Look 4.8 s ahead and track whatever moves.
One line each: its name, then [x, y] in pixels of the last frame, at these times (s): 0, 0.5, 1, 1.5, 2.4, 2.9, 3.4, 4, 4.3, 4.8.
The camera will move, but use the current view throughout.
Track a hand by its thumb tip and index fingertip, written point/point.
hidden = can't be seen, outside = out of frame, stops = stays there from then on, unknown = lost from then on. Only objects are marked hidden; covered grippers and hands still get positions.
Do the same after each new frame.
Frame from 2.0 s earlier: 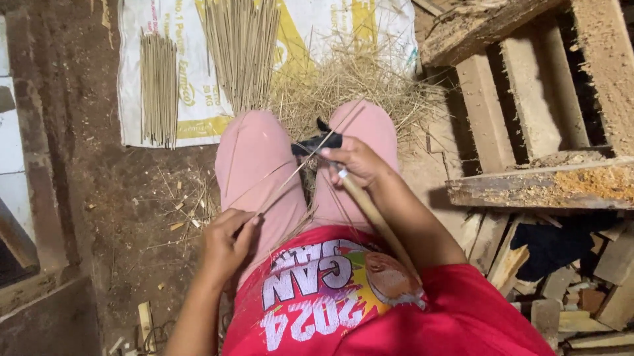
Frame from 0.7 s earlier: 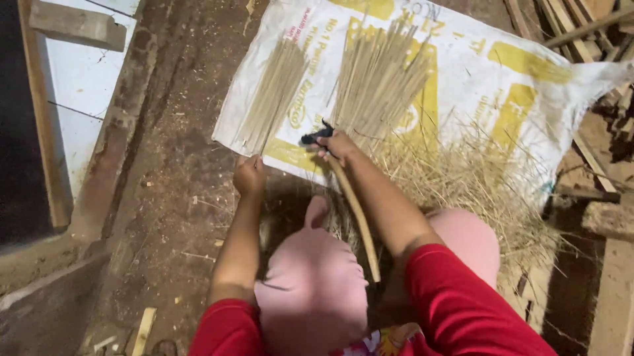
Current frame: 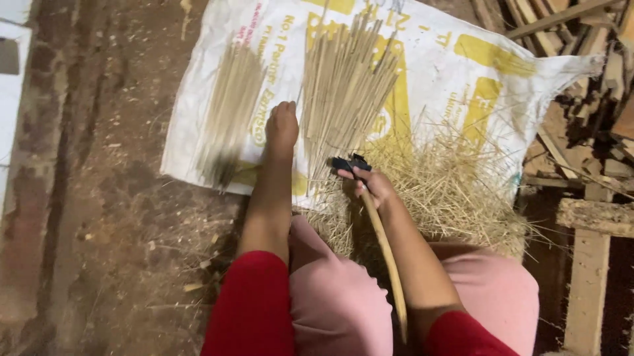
knife with long curved wooden handle: [384, 245] [394, 250] [391, 257] [412, 272] outside outside outside outside outside outside
thin bamboo stick: hidden hidden hidden [331, 186] [471, 332] [470, 306] [457, 300] [459, 327] [452, 316] [448, 314]
left hand: [293, 106]/[293, 107] [284, 155]/[281, 154] [282, 152]/[280, 150] [294, 240]/[291, 228] outside outside outside/[400, 355] outside outside outside
right hand: [358, 171]/[356, 168] [370, 173]/[367, 167] [372, 168]/[369, 163] [413, 161]/[403, 152] [555, 299]/[537, 281] [462, 323]/[464, 312] [433, 347]/[429, 334] outside [557, 330]/[563, 342] [582, 313]/[580, 301]

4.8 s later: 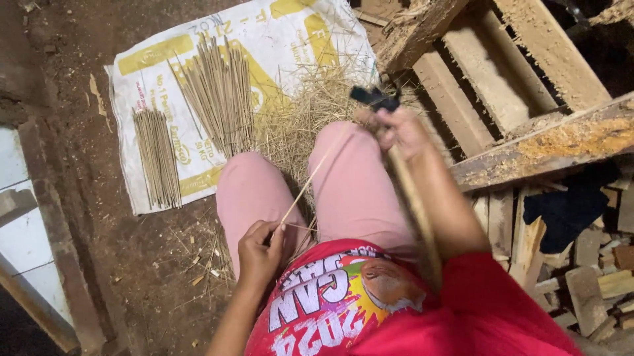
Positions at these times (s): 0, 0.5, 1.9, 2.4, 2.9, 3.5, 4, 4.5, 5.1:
knife with long curved wooden handle: [411, 193] [400, 208] [375, 226] [361, 230] [385, 212] [372, 225] [382, 216] [376, 209] [395, 202]
thin bamboo stick: [310, 180] [316, 177] [308, 180] [289, 207] [287, 227] [170, 273] [296, 186] [300, 181] [305, 190]
left hand: [282, 229]/[284, 229] [287, 228]/[283, 228] [281, 217]/[279, 220] [286, 218]/[289, 217] [283, 232]/[285, 241] [225, 207]/[228, 201] [253, 229]/[246, 207] [280, 221]/[281, 221] [283, 230]/[286, 232]
right hand: [369, 118]/[366, 112] [348, 140]/[343, 135] [320, 173]/[316, 167] [304, 187]/[301, 183] [336, 152]/[334, 144] [327, 152]/[310, 163] [334, 151]/[334, 152] [327, 148]/[327, 147] [341, 135]/[346, 131]

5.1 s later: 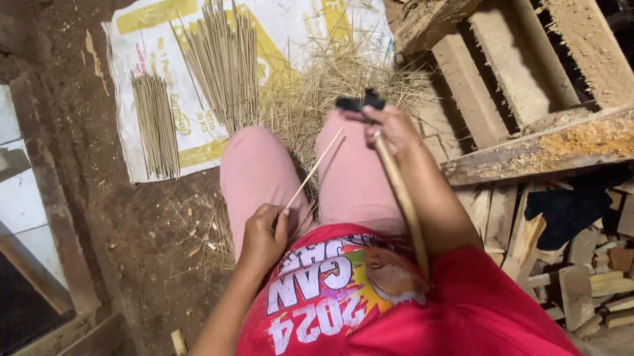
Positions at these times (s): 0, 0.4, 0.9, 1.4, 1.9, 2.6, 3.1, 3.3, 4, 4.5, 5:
knife with long curved wooden handle: [401, 193] [394, 198] [375, 215] [359, 236] [373, 215] [366, 224] [352, 233] [375, 208] [386, 208] [358, 221] [377, 196]
thin bamboo stick: [311, 174] [310, 178] [310, 177] [311, 178] [308, 176] [305, 178] [289, 200] [290, 196] [303, 175] [308, 150] [286, 184]
left hand: [286, 213]/[289, 215] [288, 214]/[290, 218] [288, 216]/[294, 209] [289, 220]/[297, 208] [287, 224]/[297, 206] [285, 220]/[299, 208] [286, 209]/[292, 205] [283, 212]/[286, 211] [276, 222]/[278, 217] [268, 215]/[271, 214] [236, 250]/[242, 248]
right hand: [353, 119]/[358, 116] [338, 124]/[340, 121] [328, 158]/[325, 154] [308, 188]/[307, 183] [313, 166]/[314, 163] [313, 168]/[309, 166] [301, 189]/[298, 184] [319, 150]/[316, 146] [330, 145]/[331, 137] [302, 175]/[295, 171] [338, 129]/[332, 130]

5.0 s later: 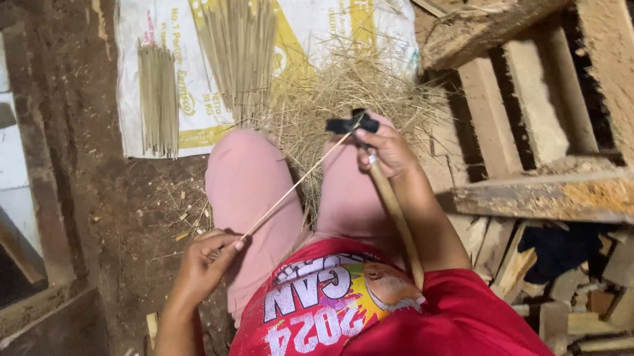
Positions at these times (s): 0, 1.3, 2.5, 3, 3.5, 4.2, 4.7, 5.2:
knife with long curved wooden handle: [393, 208] [269, 155] [299, 155] [326, 216] [412, 230] [370, 249] [382, 238] [389, 243]
thin bamboo stick: [299, 182] [158, 97] hidden hidden hidden hidden hidden hidden
thin bamboo stick: hidden hidden [217, 105] [280, 108] [309, 158] [333, 158] [321, 168] [327, 169]
left hand: [240, 246]/[246, 243] [171, 130]/[168, 131] [186, 167]/[194, 160] [242, 182]/[242, 178] [270, 221]/[274, 215] [289, 216]/[294, 214] [288, 221]/[294, 219] [292, 226]/[300, 236]
right hand: [362, 133]/[355, 133] [223, 119]/[225, 119] [240, 76]/[242, 73] [261, 167]/[260, 163] [369, 125]/[385, 139] [326, 187]/[326, 188] [341, 165]/[335, 151] [343, 172]/[335, 154]

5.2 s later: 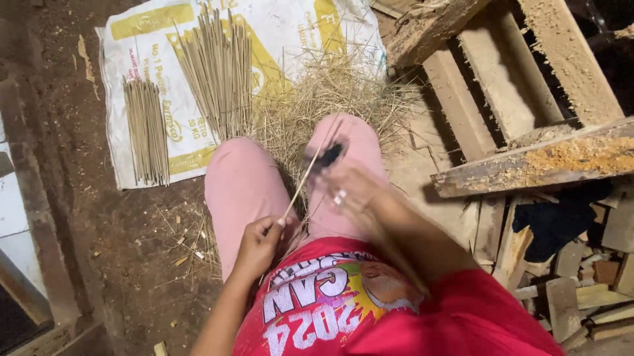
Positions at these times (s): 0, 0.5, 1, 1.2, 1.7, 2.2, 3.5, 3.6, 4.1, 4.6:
knife with long curved wooden handle: [374, 229] [399, 219] [410, 202] [351, 236] [351, 239] [383, 224] [377, 222] [391, 210] [356, 236] [373, 230]
thin bamboo stick: [309, 168] [309, 178] [312, 173] [314, 164] [320, 163] [306, 162] [300, 177] [305, 173] [289, 201] [289, 212]
left hand: [282, 225]/[292, 233] [276, 229]/[281, 228] [275, 225]/[279, 222] [283, 211]/[285, 209] [284, 213]/[285, 210] [276, 214]/[278, 210] [267, 215]/[269, 210] [265, 221]/[266, 214] [285, 210]/[287, 211] [290, 215]/[295, 222]
right hand: [324, 169]/[315, 154] [352, 148]/[365, 153] [372, 120]/[375, 116] [305, 191]/[300, 185] [302, 188]/[308, 185] [332, 155]/[335, 150] [321, 159]/[318, 149] [336, 143]/[333, 132] [299, 182]/[299, 177] [325, 173]/[324, 154]

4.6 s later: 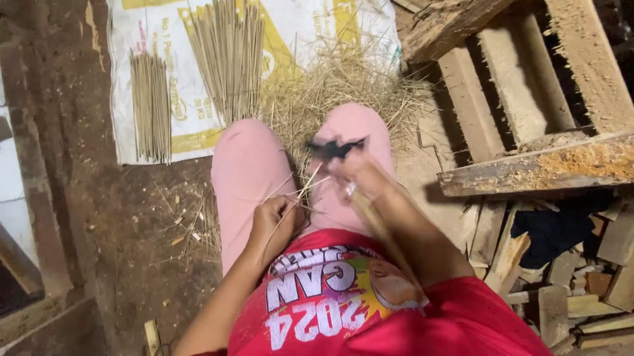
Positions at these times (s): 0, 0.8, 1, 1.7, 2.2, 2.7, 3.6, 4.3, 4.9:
knife with long curved wooden handle: [378, 225] [404, 210] [389, 220] [400, 215] [360, 228] [365, 228] [385, 220] [378, 213] [399, 200]
thin bamboo stick: [295, 201] [210, 133] [221, 161] [308, 173] [320, 161] [325, 159] [316, 170] [314, 171] [311, 177]
left hand: [296, 204]/[301, 212] [231, 156]/[248, 164] [234, 158]/[247, 163] [193, 220]/[211, 215] [286, 200]/[285, 198] [289, 202]/[288, 199] [285, 213]/[288, 214] [283, 221]/[291, 208] [278, 222]/[286, 213]
right hand: [334, 164]/[334, 145] [376, 129]/[375, 125] [358, 150]/[354, 141] [375, 149]/[374, 145] [320, 174]/[318, 172] [318, 165]/[315, 158] [330, 159]/[336, 149] [327, 155]/[324, 145] [350, 123]/[351, 122]

